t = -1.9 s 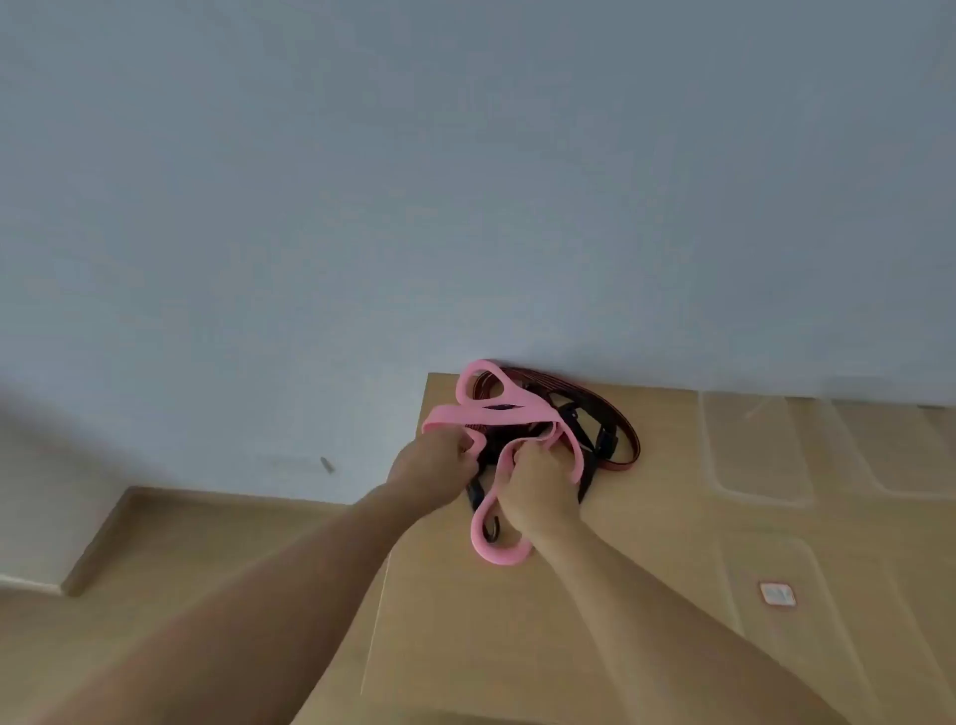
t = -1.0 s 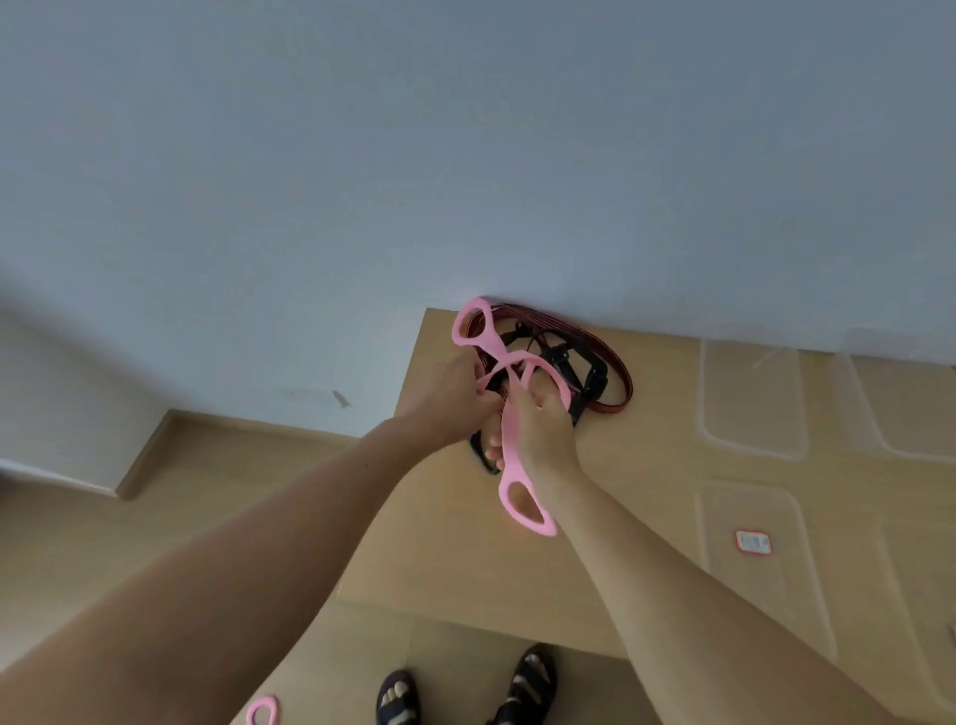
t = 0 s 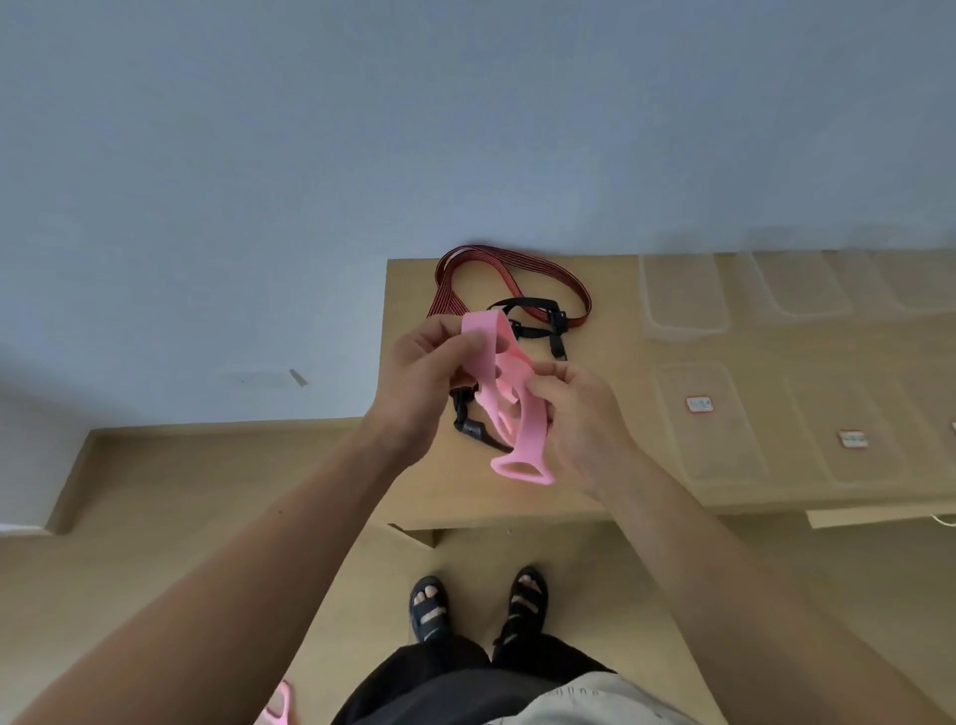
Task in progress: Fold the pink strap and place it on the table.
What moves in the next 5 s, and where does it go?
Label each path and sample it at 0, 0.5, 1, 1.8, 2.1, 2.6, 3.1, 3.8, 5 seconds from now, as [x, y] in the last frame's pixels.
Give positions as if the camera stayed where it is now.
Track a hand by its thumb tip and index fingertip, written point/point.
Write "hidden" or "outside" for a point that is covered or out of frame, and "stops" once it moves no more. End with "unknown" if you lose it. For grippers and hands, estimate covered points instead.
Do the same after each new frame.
pink straps with ring handles: [505, 386] [497, 419] [510, 459] [560, 482] [638, 458] [719, 434] [733, 416] [719, 402] [702, 395]
left hand: [483, 343]/[497, 347] [487, 376]/[487, 377] [484, 398]/[509, 370] [547, 440]/[580, 425] [631, 446]/[634, 419] [689, 384]/[681, 365] [693, 375]/[699, 385] [663, 393]/[647, 362] [615, 396]/[620, 373]
right hand: [525, 388]/[520, 370] [548, 439]/[552, 390] [554, 426]/[553, 413] [599, 423]/[601, 401] [682, 387]/[657, 384] [739, 402]/[712, 410] [740, 374]/[742, 380] [732, 373]/[724, 359] [683, 388]/[676, 382]

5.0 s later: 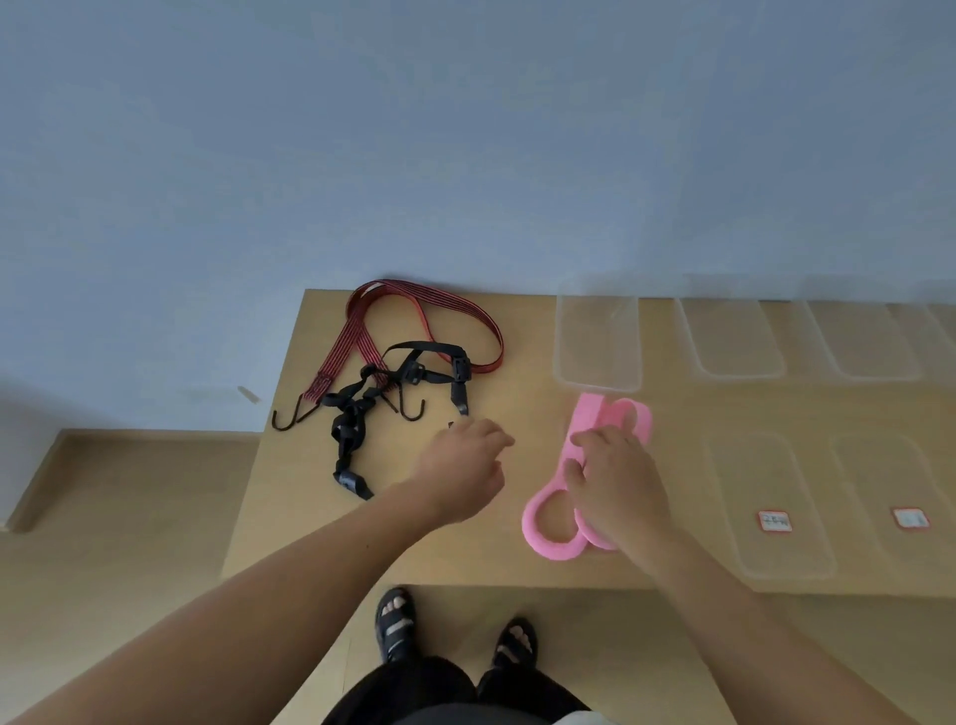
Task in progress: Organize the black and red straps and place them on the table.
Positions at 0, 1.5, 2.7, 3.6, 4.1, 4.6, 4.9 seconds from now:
black strap with hooks: [381, 396] [321, 367] [316, 435] [312, 381] [320, 364] [313, 265] [370, 335]
red striped strap with hooks: [406, 314] [406, 314] [406, 314] [403, 316] [393, 330] [404, 297] [435, 319]
left hand: [499, 457]/[515, 430] [319, 345]/[337, 332] [312, 404]/[360, 412] [339, 384]/[332, 376] [345, 369]/[339, 362] [353, 307]/[339, 277] [416, 371]/[410, 353]
right hand: [573, 454]/[574, 445] [345, 359]/[342, 362] [326, 403]/[321, 410] [393, 371]/[410, 343] [411, 350]/[426, 329] [416, 321]/[372, 291] [438, 327]/[375, 294]

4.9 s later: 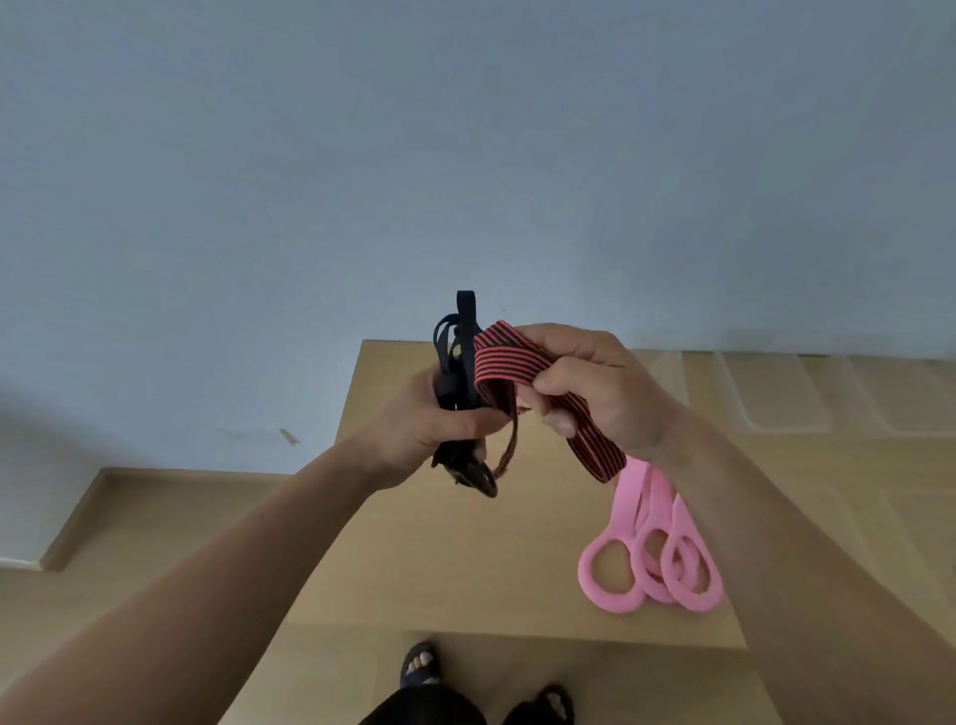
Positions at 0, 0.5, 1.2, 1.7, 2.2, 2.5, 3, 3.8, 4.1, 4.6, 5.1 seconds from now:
black strap with hooks: [460, 389] [527, 462] outside outside outside outside outside outside outside outside outside
red striped strap with hooks: [530, 377] [627, 579] outside hidden outside outside outside outside outside outside outside
left hand: [503, 422]/[491, 404] [580, 441]/[574, 471] outside outside outside outside outside outside/[921, 511] outside/[932, 472] outside outside
right hand: [533, 384]/[484, 356] [606, 505]/[586, 493] outside outside outside outside outside outside outside outside outside

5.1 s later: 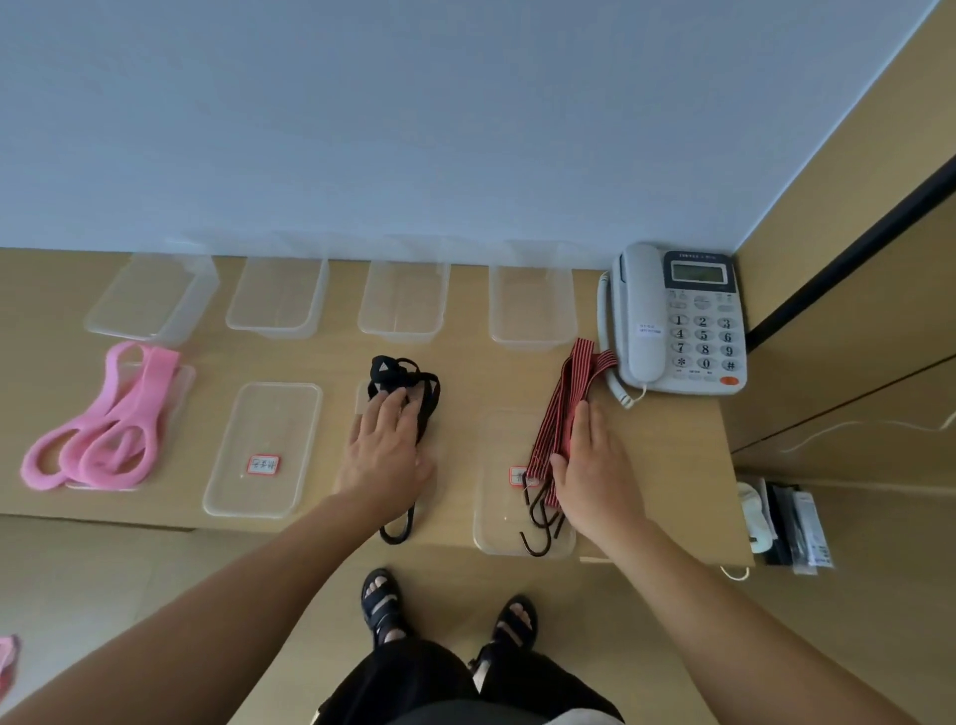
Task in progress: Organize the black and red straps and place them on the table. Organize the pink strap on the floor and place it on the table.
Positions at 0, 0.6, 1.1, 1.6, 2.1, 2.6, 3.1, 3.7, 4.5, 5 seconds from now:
left hand: [422, 444]/[412, 389] [333, 468]/[322, 416] outside outside outside outside outside outside outside outside
right hand: [553, 449]/[589, 399] [403, 449]/[429, 385] outside outside outside outside outside outside outside outside

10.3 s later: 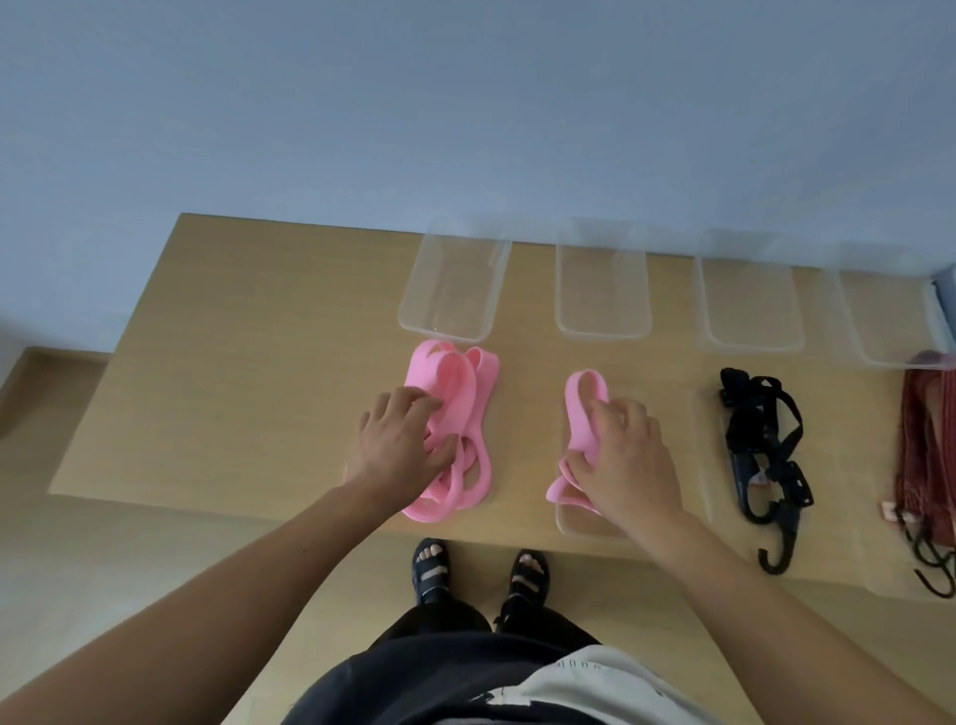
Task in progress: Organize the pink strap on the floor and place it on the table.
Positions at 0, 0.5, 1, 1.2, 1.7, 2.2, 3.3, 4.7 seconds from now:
left hand: [450, 442]/[435, 409] [435, 448]/[420, 404] [190, 717]/[167, 658] outside outside outside outside outside
right hand: [574, 456]/[589, 389] [583, 436]/[609, 382] [314, 631]/[313, 534] outside/[104, 704] outside outside outside outside

